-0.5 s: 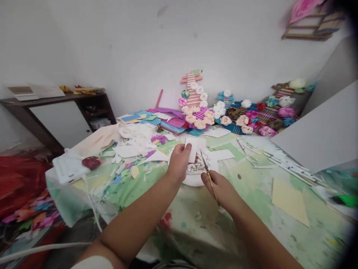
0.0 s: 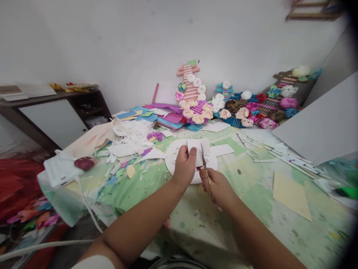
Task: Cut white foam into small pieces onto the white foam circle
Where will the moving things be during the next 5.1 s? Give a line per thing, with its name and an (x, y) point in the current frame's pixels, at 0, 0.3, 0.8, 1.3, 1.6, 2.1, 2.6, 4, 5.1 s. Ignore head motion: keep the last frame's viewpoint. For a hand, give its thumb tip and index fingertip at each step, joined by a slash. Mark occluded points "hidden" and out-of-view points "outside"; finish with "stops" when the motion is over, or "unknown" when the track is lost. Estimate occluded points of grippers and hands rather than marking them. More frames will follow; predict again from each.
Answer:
gold-handled scissors: (206, 170) (206, 171) (206, 170) (205, 172) (205, 171) (203, 170) (219, 163) (236, 161) (236, 160)
white foam sheet piece: (196, 150) (198, 151) (197, 152) (197, 153) (196, 153) (194, 153) (185, 151) (202, 175) (164, 155)
left hand: (194, 149)/(195, 151) (197, 150)/(196, 152) (197, 150)/(195, 154) (196, 151)/(195, 155) (195, 152)/(193, 155) (193, 151)/(192, 155) (184, 147)/(185, 151) (209, 164)/(212, 164) (171, 152)/(170, 149)
right hand: (201, 170)/(203, 182) (200, 170)/(202, 181) (199, 172)/(200, 178) (197, 174)/(199, 180) (197, 174)/(201, 180) (197, 174)/(200, 184) (210, 167)/(208, 179) (218, 168)/(221, 166) (218, 168)/(220, 166)

